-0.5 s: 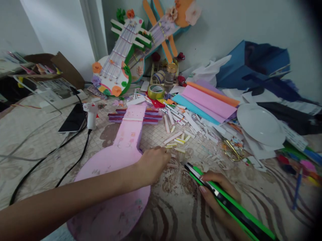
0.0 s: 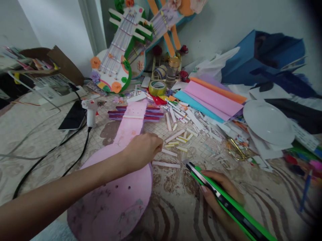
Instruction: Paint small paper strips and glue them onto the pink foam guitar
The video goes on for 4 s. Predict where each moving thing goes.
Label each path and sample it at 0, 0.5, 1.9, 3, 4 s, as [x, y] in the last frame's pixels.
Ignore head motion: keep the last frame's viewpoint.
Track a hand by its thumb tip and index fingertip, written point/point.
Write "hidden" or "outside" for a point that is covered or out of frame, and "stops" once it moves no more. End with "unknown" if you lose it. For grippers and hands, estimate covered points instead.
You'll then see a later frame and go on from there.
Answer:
green utility knife: [229, 204] [224, 200] [238, 200] [223, 194] hidden
pale pink paper strip: [166, 165] [173, 164] hidden [178, 164] [178, 163]
left hand: [160, 147]/[157, 154] [167, 165]/[169, 164] [178, 179]/[176, 170] [178, 188]/[179, 178] [178, 188]/[179, 178]
right hand: [203, 186]/[203, 177] [202, 185]/[201, 173] [211, 179]/[209, 166] [202, 182]/[192, 168] unknown

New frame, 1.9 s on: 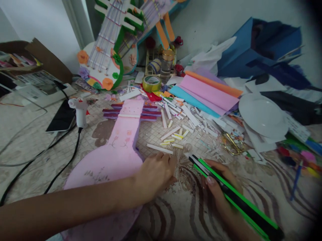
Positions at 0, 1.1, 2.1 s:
green utility knife: [232, 196] [218, 191] hidden
left hand: [173, 177]/[171, 168] [174, 185]/[175, 176] [174, 186]/[175, 175]
right hand: [206, 176]/[205, 162] [198, 178]/[187, 166] unknown

